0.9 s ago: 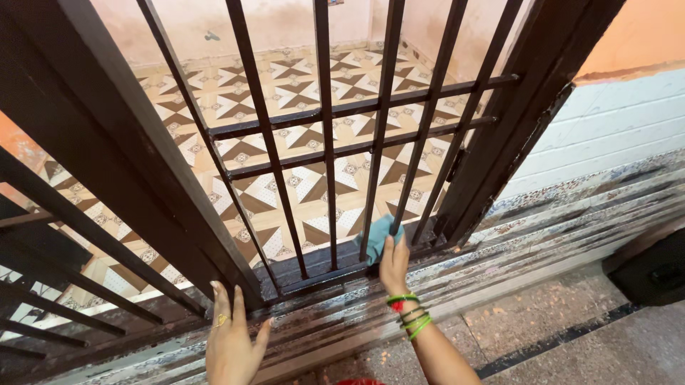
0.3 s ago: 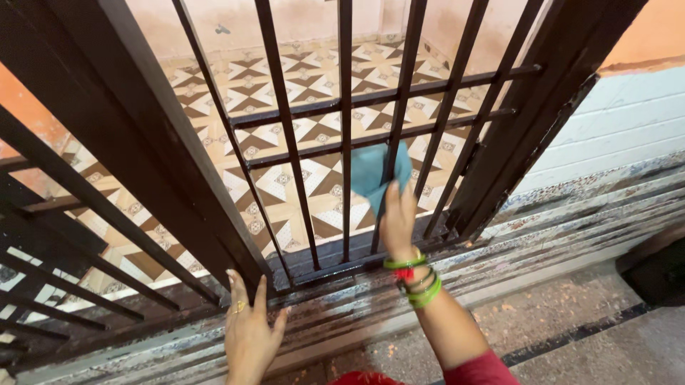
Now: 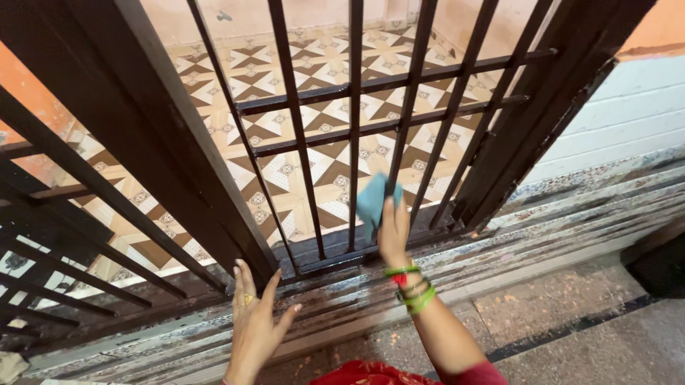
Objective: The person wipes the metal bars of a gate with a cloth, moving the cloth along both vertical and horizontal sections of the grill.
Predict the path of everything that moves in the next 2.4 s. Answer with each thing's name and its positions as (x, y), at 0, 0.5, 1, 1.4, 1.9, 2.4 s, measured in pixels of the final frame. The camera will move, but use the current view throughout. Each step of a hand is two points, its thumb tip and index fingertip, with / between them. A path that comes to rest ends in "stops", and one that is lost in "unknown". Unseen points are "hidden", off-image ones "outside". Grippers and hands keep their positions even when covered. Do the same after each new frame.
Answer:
blue cloth: (377, 202) (351, 206) (332, 235) (364, 238) (328, 211) (334, 238)
left hand: (297, 305)/(276, 265) (291, 297)/(253, 260) (283, 294)/(256, 261) (285, 307)/(264, 268) (297, 309)/(269, 263) (305, 298)/(276, 264)
right hand: (390, 198)/(381, 188) (354, 235)/(344, 238) (343, 232)/(339, 223) (359, 265)/(358, 243) (337, 213)/(334, 194) (348, 244)/(342, 236)

